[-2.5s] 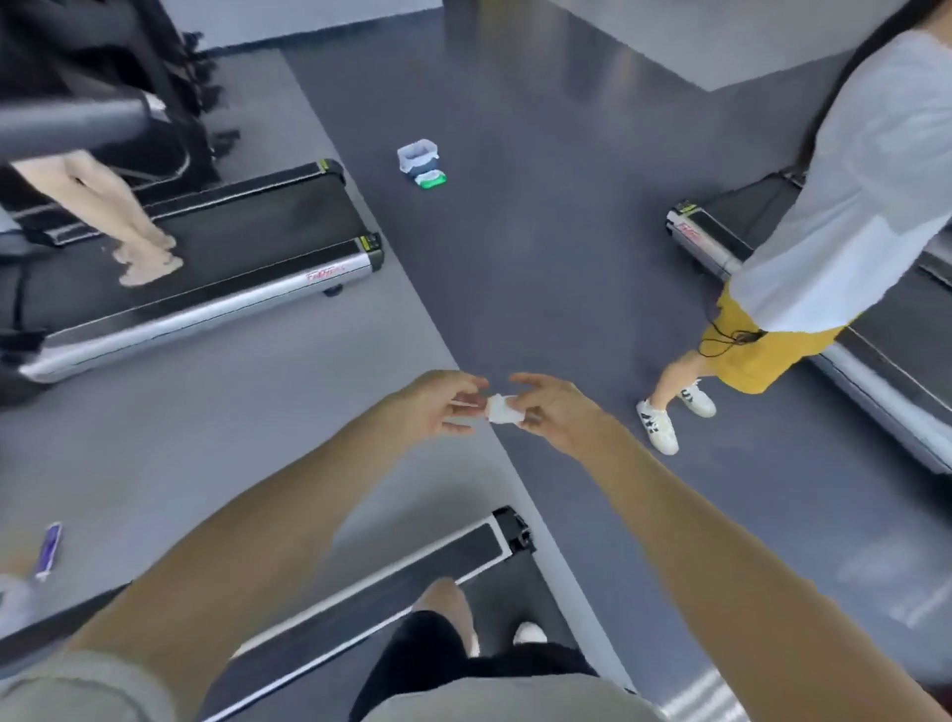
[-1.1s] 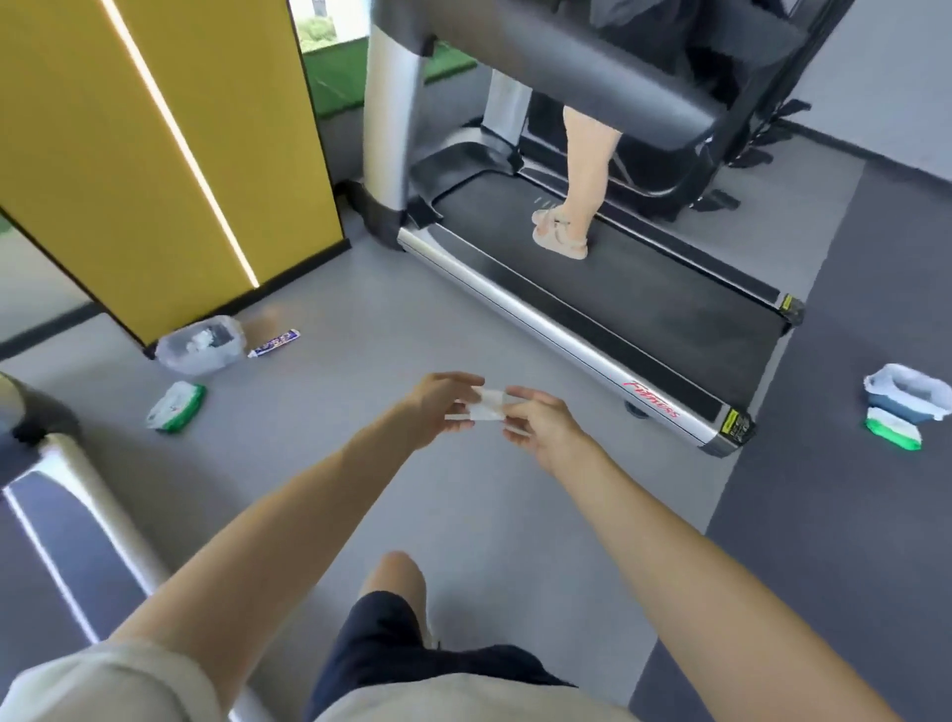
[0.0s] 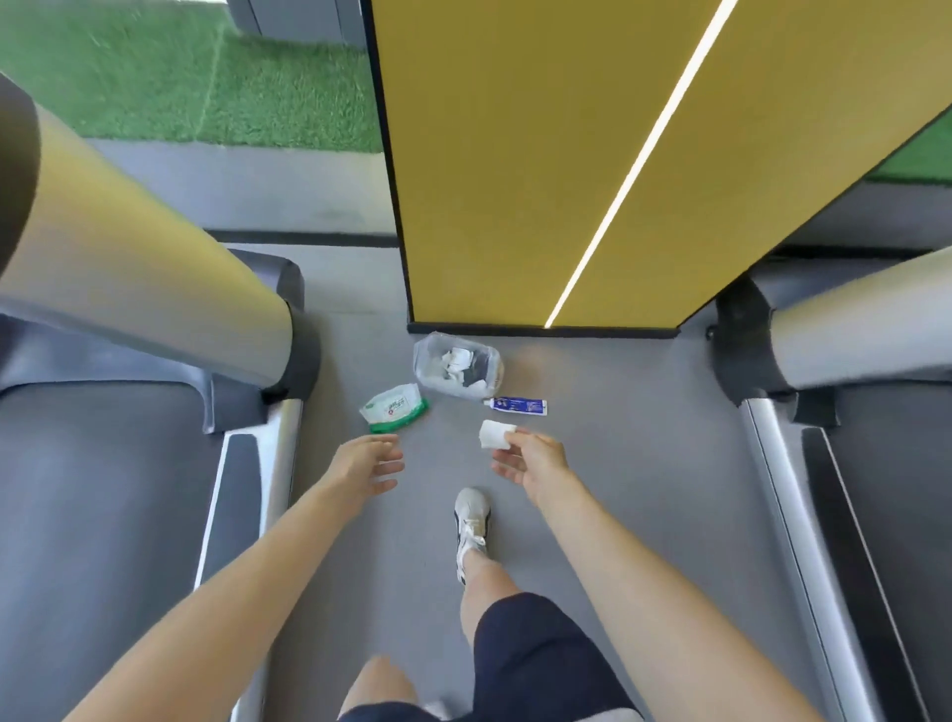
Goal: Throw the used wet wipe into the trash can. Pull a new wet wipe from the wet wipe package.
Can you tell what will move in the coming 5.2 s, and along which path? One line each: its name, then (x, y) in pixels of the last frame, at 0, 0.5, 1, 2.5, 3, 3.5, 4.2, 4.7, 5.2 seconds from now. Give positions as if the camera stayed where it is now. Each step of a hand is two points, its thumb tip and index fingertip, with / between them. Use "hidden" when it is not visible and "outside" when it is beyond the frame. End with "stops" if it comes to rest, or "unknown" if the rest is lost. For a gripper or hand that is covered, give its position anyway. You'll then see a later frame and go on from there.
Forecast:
small folded white wet wipe: (497, 435) (481, 354) (478, 362) stops
left hand: (388, 451)/(399, 440) (406, 383)/(414, 377) (385, 393)/(389, 389) (399, 427)/(390, 414) (385, 388)/(385, 378) (387, 414)/(389, 415) (391, 409)/(396, 407) stops
right hand: (505, 443)/(509, 432) (470, 350)/(474, 354) (400, 383)/(399, 382) (412, 416)/(404, 391) (415, 417)/(406, 389) (409, 409)/(402, 399) (412, 409)/(401, 399) (411, 409)/(404, 398) (403, 408)/(402, 399)

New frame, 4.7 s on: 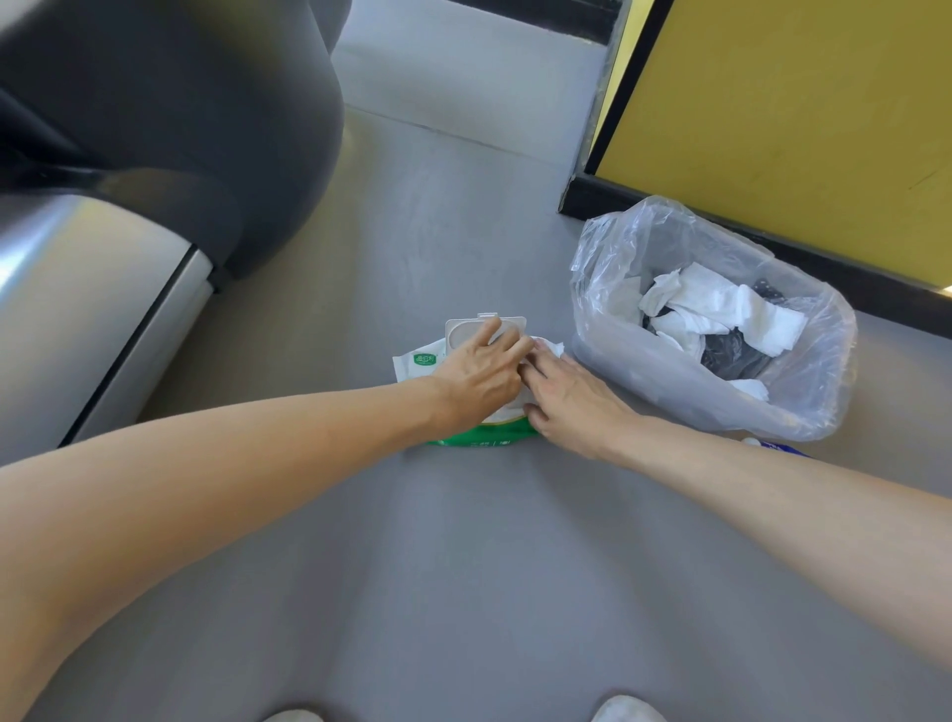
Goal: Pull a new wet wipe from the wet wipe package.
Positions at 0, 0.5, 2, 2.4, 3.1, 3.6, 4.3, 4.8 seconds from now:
left hand: (486, 379)/(495, 379) (487, 369)/(484, 370) (473, 374)/(482, 366) (469, 396)/(481, 342) (468, 401)/(479, 344) (474, 401)/(476, 349) (491, 408)/(487, 346) (488, 409)/(483, 343)
right hand: (527, 396)/(513, 360) (503, 386)/(506, 361) (509, 397)/(510, 384) (503, 405)/(499, 395) (482, 370)/(484, 370) (525, 402)/(506, 390) (486, 368)/(488, 373) (528, 309)/(522, 314)

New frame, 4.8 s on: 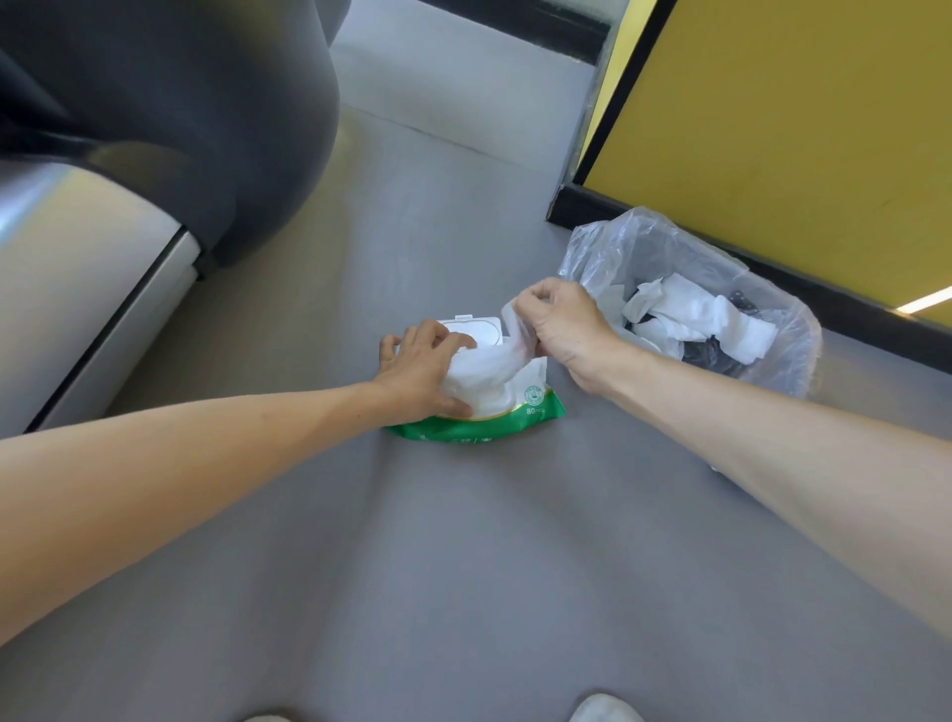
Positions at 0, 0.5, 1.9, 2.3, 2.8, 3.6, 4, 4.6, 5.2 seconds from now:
white wet wipe sheet: (498, 357) (576, 405) (568, 339) (557, 398) (593, 365) (567, 402) (565, 408) (572, 410) (531, 378)
crumpled white wet wipe sheet: hidden hidden (472, 328) (405, 321) (410, 339) (483, 371) hidden hidden hidden
left hand: (474, 408)/(470, 343) (445, 306)/(420, 278) (476, 330)/(493, 322) (444, 288)/(433, 290) (408, 331)/(427, 332) (427, 369)/(447, 376) (474, 419)/(480, 400) (451, 410)/(460, 402) (402, 409)/(465, 383)
right hand: (519, 308)/(514, 312) (562, 327)/(570, 321) (636, 271)/(634, 284) (550, 369)/(548, 359) (485, 394)/(486, 355) (497, 301)/(500, 310) (493, 301)/(498, 311) (498, 308)/(497, 314) (525, 393)/(482, 367)

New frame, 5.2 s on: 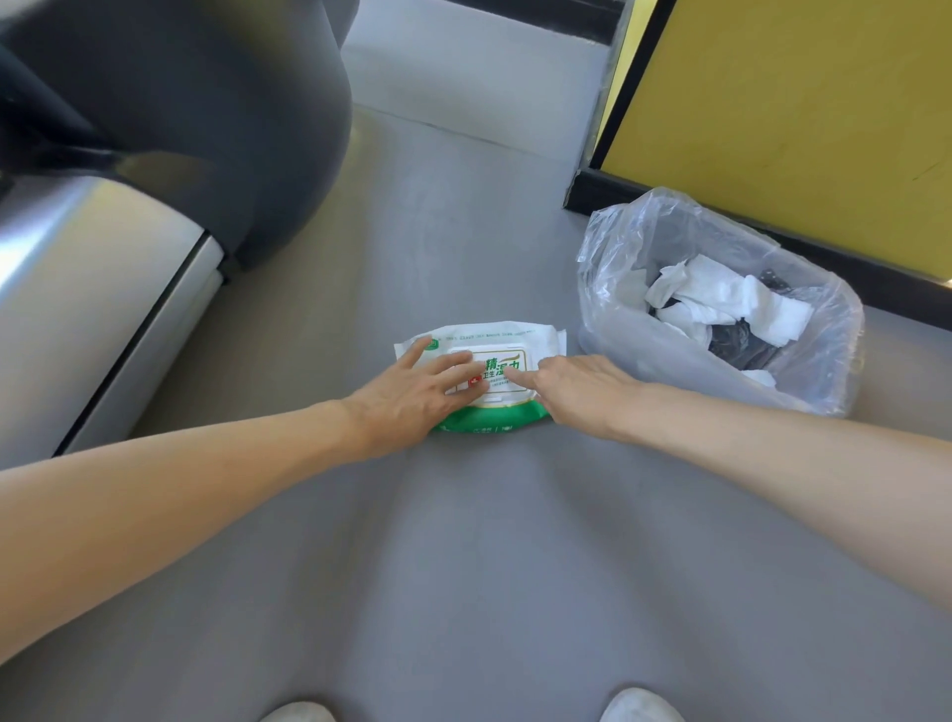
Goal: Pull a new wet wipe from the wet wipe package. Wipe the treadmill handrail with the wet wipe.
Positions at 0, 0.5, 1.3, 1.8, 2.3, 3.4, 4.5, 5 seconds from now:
white wet wipe sheet: (551, 368) (510, 339) hidden hidden hidden hidden hidden hidden
left hand: (424, 404)/(485, 375) (519, 367)/(527, 347) unknown
right hand: (547, 383)/(502, 359) (509, 240)/(479, 262) unknown

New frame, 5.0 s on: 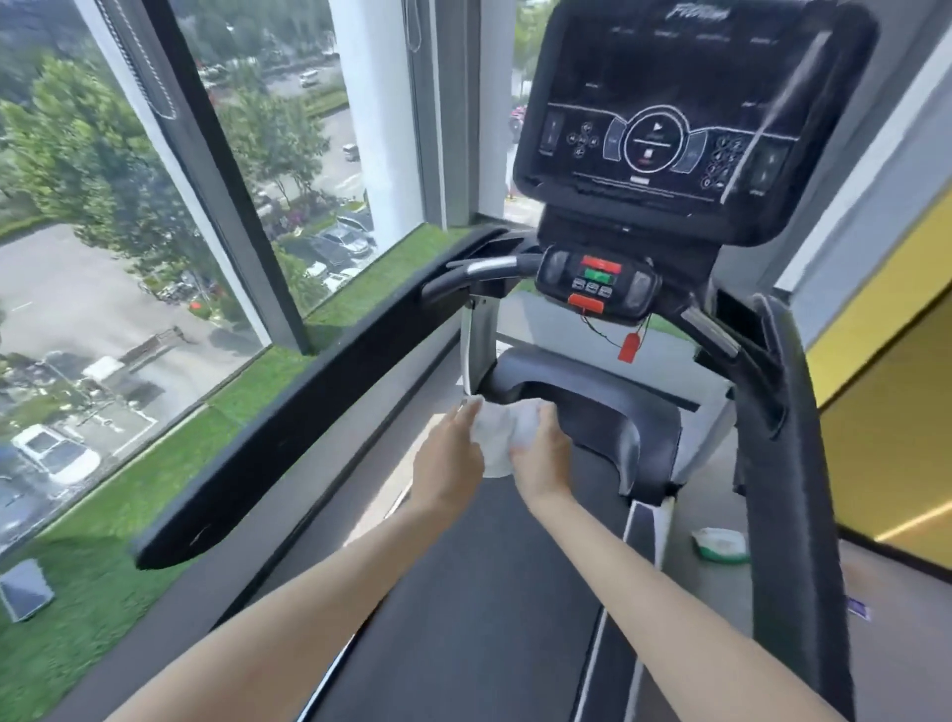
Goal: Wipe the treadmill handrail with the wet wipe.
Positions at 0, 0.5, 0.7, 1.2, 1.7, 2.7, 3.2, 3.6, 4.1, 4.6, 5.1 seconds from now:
white wet wipe sheet: (501, 433) (463, 332) (510, 292) (587, 205) (567, 186) (593, 257) (544, 235) (536, 234) (575, 268) (530, 233) (509, 243)
left hand: (462, 446)/(477, 394) (458, 275)/(477, 317) (515, 280)/(522, 291) (561, 193)/(578, 186) (562, 171)/(573, 153) (576, 253)/(592, 264) (525, 249)/(547, 240) (521, 246)/(536, 243) (550, 258)/(569, 270) (503, 253)/(531, 237) (486, 249)/(510, 246)
right hand: (525, 434)/(524, 411) (493, 328)/(501, 289) (555, 239)/(554, 238) (601, 202)/(596, 187) (573, 175)/(574, 173) (618, 249)/(610, 259) (605, 244)/(591, 251) (593, 247)/(577, 242) (607, 243)/(591, 245) (562, 236)/(551, 235) (530, 231)/(523, 225)

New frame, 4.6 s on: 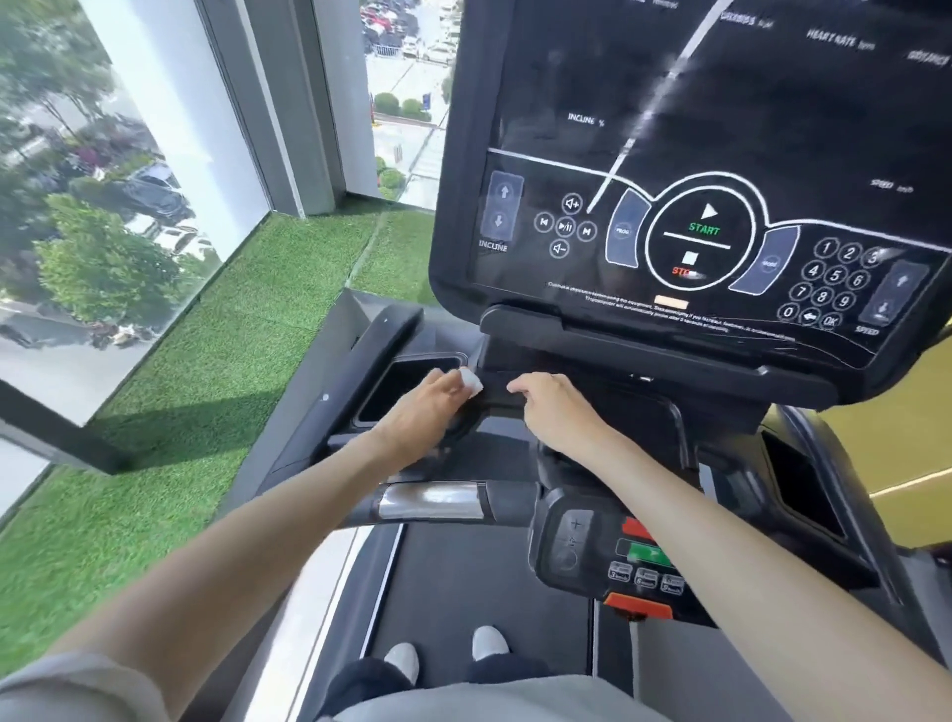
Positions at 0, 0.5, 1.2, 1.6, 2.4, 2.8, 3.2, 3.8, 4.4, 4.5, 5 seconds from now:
white wet wipe sheet: (469, 381) (434, 399) (277, 449) (247, 508) (221, 540) (205, 584) (212, 578) (172, 589) (213, 548) (233, 551) (214, 603)
left hand: (426, 420)/(474, 391) (393, 418)/(434, 400) (232, 490)/(272, 456) (252, 545)/(271, 530) (191, 594)/(224, 555) (175, 671)/(217, 598) (188, 641)/(219, 609) (142, 648)/(169, 596) (208, 602)/(226, 560) (242, 596)/(260, 549) (218, 658)/(232, 623)
right hand: (535, 404)/(508, 387) (477, 403)/(457, 375) (342, 445)/(318, 430) (319, 481)/(295, 452) (324, 480)/(305, 446) (319, 491)/(276, 461) (312, 516)/(267, 490) (311, 524)/(265, 496) (311, 524)/(264, 494) (312, 524)/(265, 495) (278, 586)/(217, 551)

